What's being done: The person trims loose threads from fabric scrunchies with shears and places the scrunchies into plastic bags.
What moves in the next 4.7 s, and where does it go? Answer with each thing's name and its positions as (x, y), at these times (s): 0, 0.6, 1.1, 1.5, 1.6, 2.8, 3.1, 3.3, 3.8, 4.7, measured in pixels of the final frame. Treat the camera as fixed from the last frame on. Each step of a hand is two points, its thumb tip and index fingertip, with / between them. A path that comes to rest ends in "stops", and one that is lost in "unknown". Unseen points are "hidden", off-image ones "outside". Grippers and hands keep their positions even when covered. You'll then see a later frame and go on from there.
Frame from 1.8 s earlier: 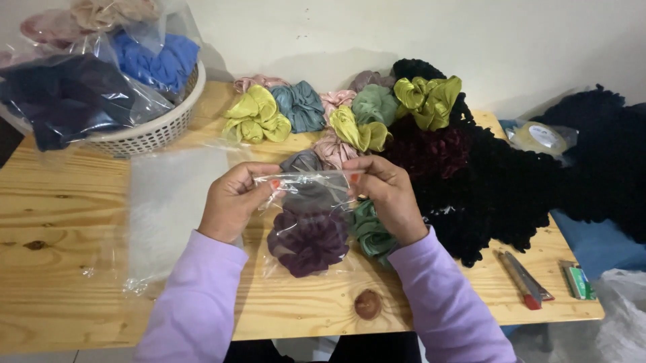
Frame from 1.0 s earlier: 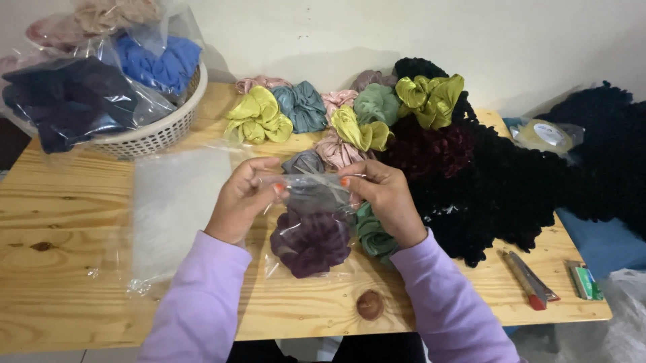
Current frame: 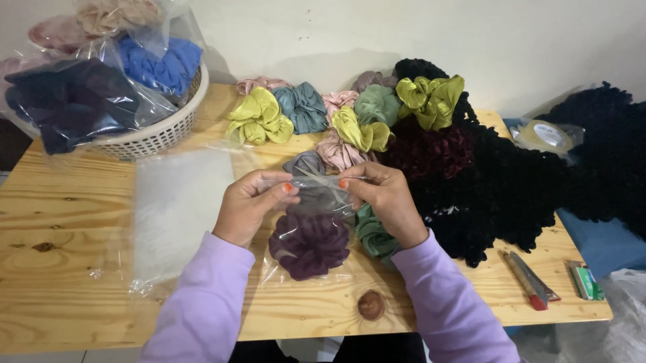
clear bag with purple scrunchie: (309, 235) (309, 236) (314, 232) (318, 233) (317, 233) (307, 222) (305, 221) (309, 226) stops
left hand: (289, 187)/(292, 176) (287, 186)/(290, 181) (287, 184)/(291, 175) (283, 188)/(292, 172) (281, 189)/(292, 174) (268, 175)/(278, 165) (265, 177)/(275, 167) (272, 180)/(282, 169) (279, 184)/(287, 168) (273, 186)/(286, 177)
right hand: (341, 183)/(339, 173) (338, 183)/(337, 176) (339, 181)/(336, 169) (343, 181)/(339, 169) (342, 180)/(339, 169) (329, 203)/(324, 178) (329, 206)/(324, 180) (325, 217)/(321, 184) (344, 178)/(343, 167) (350, 178)/(341, 171)

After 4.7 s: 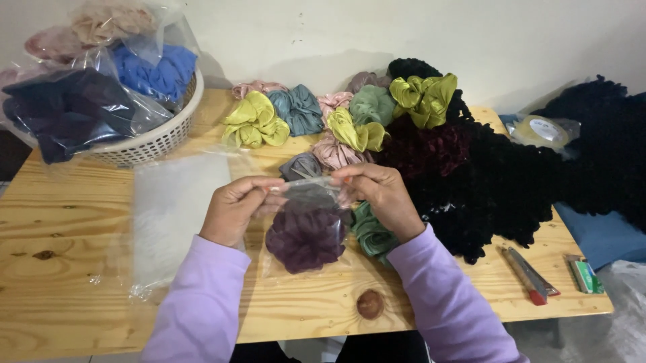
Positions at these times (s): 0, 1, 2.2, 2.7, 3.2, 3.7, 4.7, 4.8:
clear bag with purple scrunchie: (306, 231) (301, 233) (321, 250) (320, 266) (237, 244) (235, 247) (291, 251) (296, 251)
pink and silver stapler: (371, 185) (371, 185) (371, 185) (371, 185) (371, 185) (371, 185) (399, 150) (407, 153)
left hand: (268, 189)/(282, 180) (269, 190)/(276, 185) (307, 220)/(306, 210) (305, 221)/(313, 215) (206, 203)/(209, 196) (201, 206)/(204, 200) (278, 207)/(284, 201) (285, 207)/(293, 200)
right hand: (344, 179)/(335, 172) (339, 188)/(330, 182) (319, 218)/(318, 214) (324, 218)/(321, 215) (358, 183)/(359, 193) (390, 164)/(386, 160) (402, 149)/(394, 142) (405, 153)/(390, 139)

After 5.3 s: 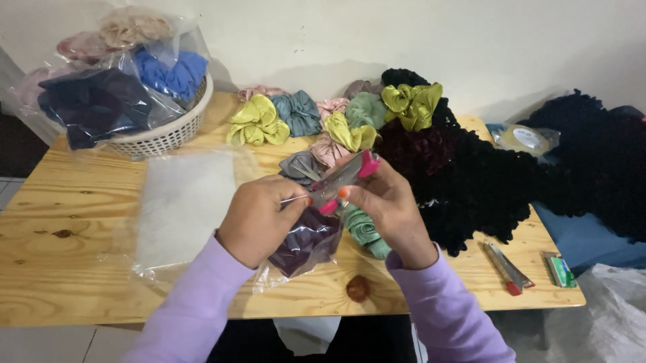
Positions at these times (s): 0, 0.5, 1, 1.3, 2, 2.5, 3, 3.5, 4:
clear bag with purple scrunchie: (303, 240) (311, 240) (311, 239) (312, 239) (315, 245) (315, 246) (317, 246) (301, 245) (292, 238)
pink and silver stapler: (343, 180) (341, 187) (337, 185) (335, 187) (336, 188) (333, 188) (337, 182) (378, 199) (363, 260)
left hand: (306, 198)/(311, 200) (311, 200)/(310, 204) (304, 199)/(307, 201) (303, 197)/(303, 200) (316, 213)/(311, 203) (321, 221)/(314, 202) (325, 217)/(316, 197) (297, 217)/(299, 206) (287, 210)/(291, 198)
right hand: (336, 192)/(339, 157) (331, 199)/(333, 176) (325, 198)/(329, 173) (323, 199)/(329, 174) (327, 199)/(328, 181) (326, 201)/(327, 182) (322, 198)/(325, 177) (371, 204)/(357, 180) (371, 271)/(370, 249)

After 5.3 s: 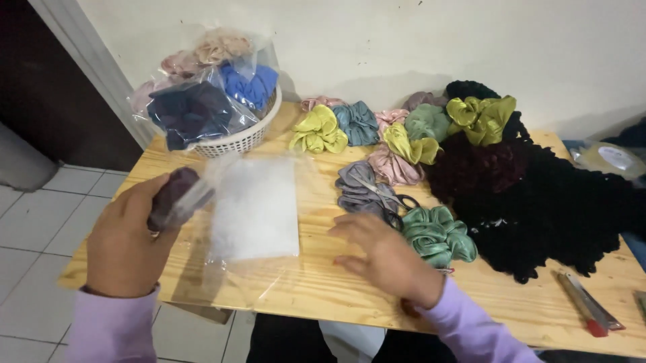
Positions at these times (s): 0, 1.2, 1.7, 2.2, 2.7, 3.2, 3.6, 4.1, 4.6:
clear bag with purple scrunchie: (177, 200) (173, 185) (174, 184) (180, 182) (177, 187) stops
stack of clear plastic bags: (254, 210) (271, 213) (268, 215) (254, 214) (255, 215) (253, 213) (255, 207) stops
left hand: (172, 223)/(161, 179) (212, 225)/(193, 197) (204, 215)/(184, 189) (187, 221)/(185, 187) (240, 257)/(230, 226) (234, 258)/(223, 231) (255, 255)/(250, 215) (316, 111)/(310, 102) (293, 145)/(289, 142)
right hand: (334, 263)/(329, 232) (309, 274)/(306, 261) (306, 277)/(294, 252) (282, 289)/(270, 267) (308, 258)/(294, 222) (316, 222)/(289, 199) (391, 181)/(386, 161) (439, 130)/(444, 125) (339, 132)/(335, 107)

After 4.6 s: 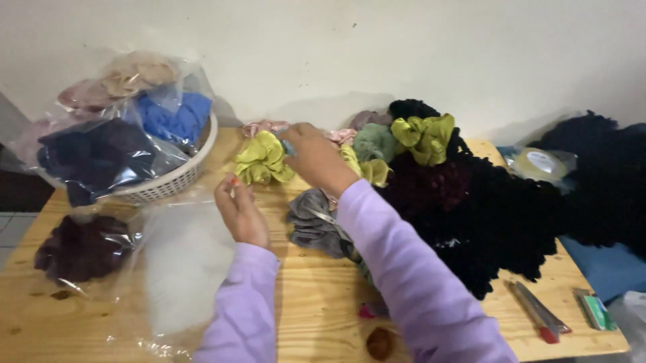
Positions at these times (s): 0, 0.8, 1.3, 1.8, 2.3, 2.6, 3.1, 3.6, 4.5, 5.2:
yellow-green satin scrunchie: (262, 159) (324, 141) (302, 179) (311, 189) (315, 203) (316, 204) (301, 198) (283, 186) (277, 182) (302, 194)
black-handled scissors: (329, 220) (329, 220) (329, 220) (329, 220) (329, 220) (329, 220) (329, 220) (329, 220) (367, 219) (356, 193)
left hand: (235, 181)/(230, 176) (241, 183)/(236, 177) (294, 185)/(289, 171) (289, 189)/(291, 195) (302, 193)/(303, 187) (298, 191)/(302, 183) (286, 181)/(287, 172) (251, 173)/(264, 152) (278, 189)/(262, 156) (295, 196)/(288, 168)
right hand: (286, 162)/(278, 135) (330, 146)/(326, 139) (309, 173)/(302, 167) (312, 189)/(313, 179) (319, 200)/(323, 195) (326, 201)/(330, 175) (376, 254)/(369, 242) (376, 264)/(377, 243) (375, 225)/(362, 205) (334, 218)/(352, 176)

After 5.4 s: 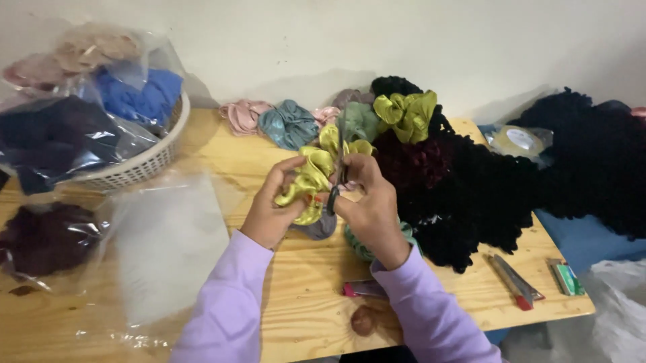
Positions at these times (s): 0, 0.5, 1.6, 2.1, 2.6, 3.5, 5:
yellow-green satin scrunchie: (308, 184) (322, 202) (324, 198) (311, 198) (285, 177) (263, 164) (277, 174)
black-handled scissors: (338, 173) (374, 156) (375, 155) (350, 166) (332, 179) (311, 211) (331, 208)
left hand: (307, 199)/(299, 156) (316, 206)/(317, 174) (313, 211)/(318, 205) (304, 194)/(295, 181) (275, 172)/(267, 155) (253, 170)/(244, 155) (259, 164)/(256, 160)
right hand: (318, 195)/(344, 161) (335, 183)/(355, 159) (345, 178)/(357, 156) (329, 202)/(338, 168) (332, 217)/(332, 182) (325, 240)/(309, 209) (332, 234)/(323, 218)

